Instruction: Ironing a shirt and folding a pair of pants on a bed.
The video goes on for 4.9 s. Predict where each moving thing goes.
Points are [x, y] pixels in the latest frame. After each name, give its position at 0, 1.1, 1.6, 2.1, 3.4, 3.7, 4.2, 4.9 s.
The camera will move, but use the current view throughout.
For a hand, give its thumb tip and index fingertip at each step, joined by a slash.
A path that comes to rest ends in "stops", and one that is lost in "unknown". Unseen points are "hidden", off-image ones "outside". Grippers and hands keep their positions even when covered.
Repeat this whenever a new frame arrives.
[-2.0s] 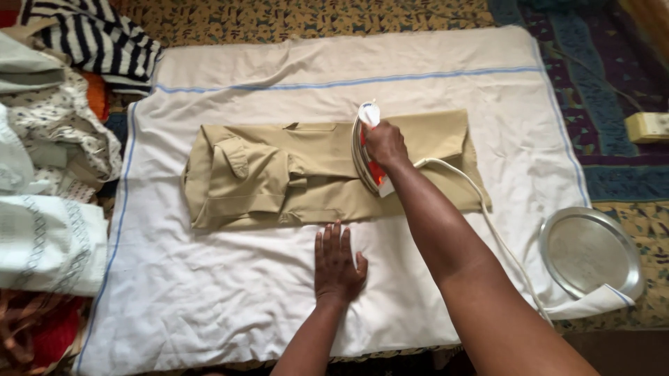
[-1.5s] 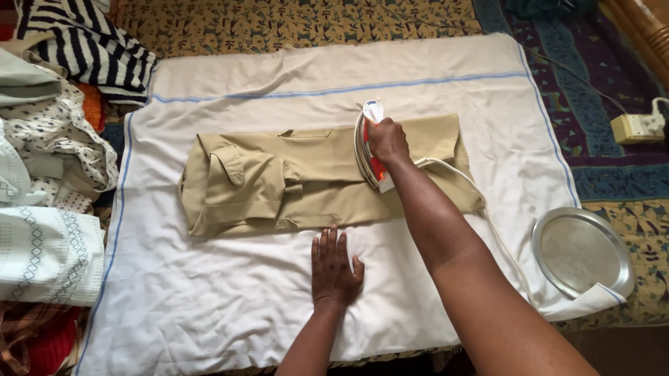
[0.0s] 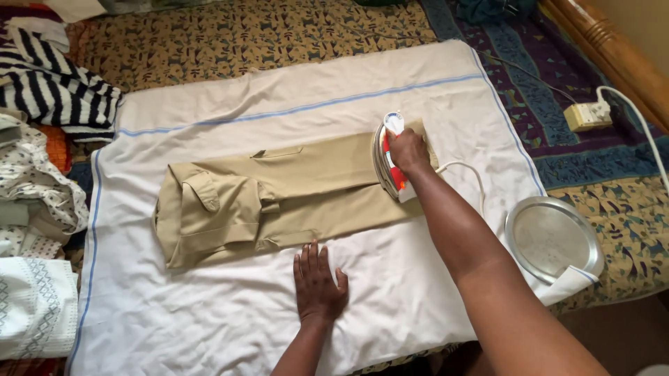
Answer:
red and white clothes iron: [394, 160] [423, 159] [421, 144] [428, 172] [285, 163] [267, 157] [231, 147] [255, 152]
left hand: [338, 269]/[321, 245] [339, 267]/[322, 242] [338, 265]/[322, 241] [335, 263]/[319, 239] [338, 262]/[321, 235] [335, 261]/[318, 235] [330, 257]/[314, 231] [330, 258]/[312, 231]
right hand: [387, 128]/[402, 137] [422, 127]/[434, 139] [420, 110]/[431, 122] [428, 140]/[434, 159] [262, 148]/[283, 149] [240, 145]/[263, 145] [197, 142]/[224, 138] [227, 144]/[257, 141]

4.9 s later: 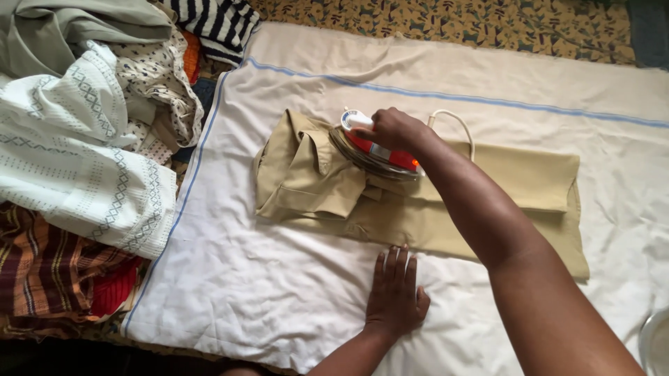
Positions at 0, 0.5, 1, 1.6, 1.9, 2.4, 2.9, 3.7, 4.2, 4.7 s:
red and white clothes iron: [376, 149] [367, 140] [437, 175] [421, 159] [463, 199] outside outside outside outside outside
left hand: [420, 291]/[410, 255] [419, 289]/[410, 254] [421, 295]/[411, 259] [417, 291]/[407, 256] [420, 289]/[410, 254] [431, 305]/[414, 263] [421, 303]/[404, 262] [420, 313]/[410, 273] stops
right hand: [354, 134]/[380, 137] [344, 124]/[370, 125] [420, 150]/[442, 158] [411, 129]/[431, 140] [464, 167]/[467, 189] outside outside outside outside outside

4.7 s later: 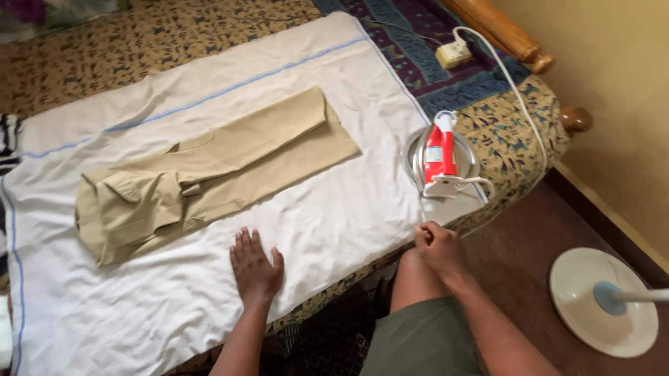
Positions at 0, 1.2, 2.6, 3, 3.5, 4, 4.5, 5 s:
khaki shirt: [214, 175] [214, 175] [212, 177] [177, 181] [177, 197] [163, 200] [155, 201] [155, 201]
left hand: [274, 249]/[252, 229] [338, 132]/[310, 114] [228, 129]/[226, 118] [123, 173]/[122, 158] [107, 211]/[99, 194] [165, 161]/[149, 147] [213, 127]/[194, 121] [214, 137]/[212, 131]
right hand: [416, 227]/[420, 227] [294, 238]/[296, 233] [303, 234]/[310, 237] [308, 235]/[316, 235] [308, 236]/[316, 236] [310, 235]/[317, 236] [303, 238]/[309, 237] [302, 237]/[309, 236]

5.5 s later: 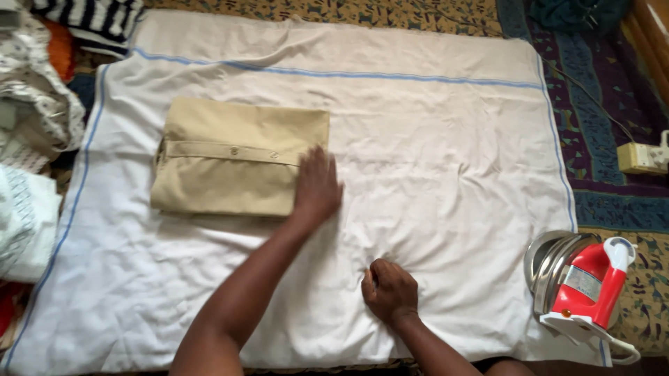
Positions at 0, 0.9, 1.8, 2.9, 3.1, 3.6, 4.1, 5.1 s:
khaki shirt: [240, 159] [240, 159] [187, 154] [272, 179] [361, 204] [518, 327] outside [621, 205]
left hand: [344, 183]/[330, 157] [278, 155]/[269, 139] [204, 152]/[223, 137] [282, 274]/[284, 277] [299, 282]/[298, 285] [310, 278]/[307, 272] [385, 282]/[378, 255] [371, 285]/[367, 259]
right hand: [368, 274]/[375, 276] [336, 213]/[351, 208] [239, 189]/[226, 156] [307, 147]/[306, 147] [404, 178]/[393, 181] [532, 315]/[511, 304] outside [626, 228]/[611, 228]

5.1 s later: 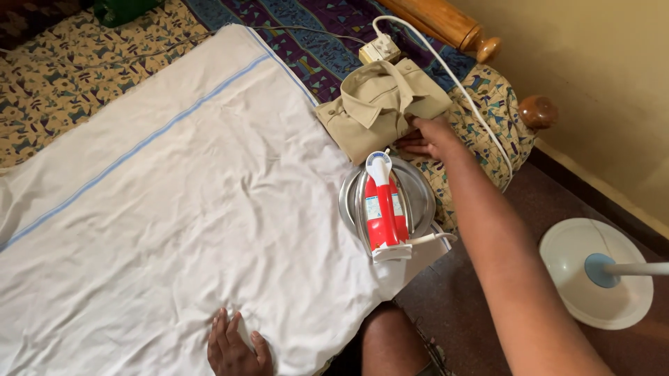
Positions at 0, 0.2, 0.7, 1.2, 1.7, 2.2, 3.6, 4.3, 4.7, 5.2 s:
khaki shirt: [382, 108] [385, 107] [385, 107] [385, 107] [385, 107] [385, 107] [385, 107] [391, 104] [373, 23] [365, 91]
cream extension socket box with plug: [378, 51] [378, 51] [378, 51] [378, 51] [388, 58] [377, 39] [358, 20] stops
left hand: [253, 333]/[235, 315] [253, 334]/[235, 317] [287, 271]/[275, 251] [308, 224]/[289, 199] [315, 230]/[295, 204] [316, 230]/[294, 204] [316, 233]/[296, 207] [315, 232]/[295, 207] [317, 232]/[297, 207] [324, 232]/[301, 206]
right hand: [410, 115]/[406, 119] [421, 123]/[424, 131] [437, 135]/[429, 131] [444, 131]/[435, 134] [385, 60]/[410, 41] [371, 56]/[400, 32] [438, 110]/[438, 121] [414, 104]/[407, 106] [388, 31]/[386, 29] [360, 99]/[362, 96]

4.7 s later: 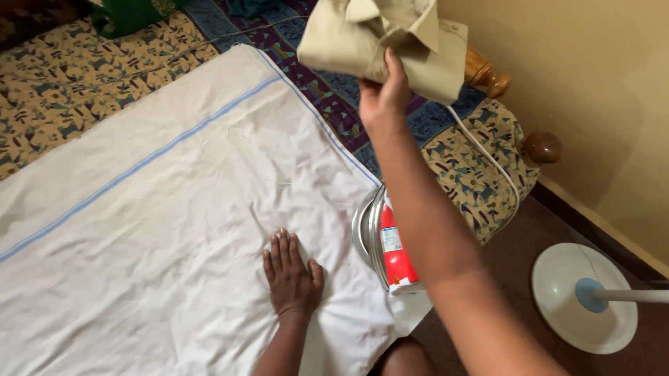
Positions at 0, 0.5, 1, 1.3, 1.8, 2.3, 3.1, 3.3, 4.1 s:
khaki shirt: [382, 44] [363, 109] [368, 118] stops
left hand: [311, 262]/[289, 234] [319, 261]/[295, 233] [316, 264]/[293, 235] [318, 265]/[294, 237] [312, 287]/[298, 255] outside outside outside outside
right hand: [394, 51]/[389, 47] [355, 114]/[357, 111] [364, 124]/[365, 124] [311, 154]/[318, 147] [295, 268]/[309, 238] [312, 363]/[319, 322] [290, 355]/[280, 349] [266, 345]/[245, 341] [256, 313]/[248, 308]

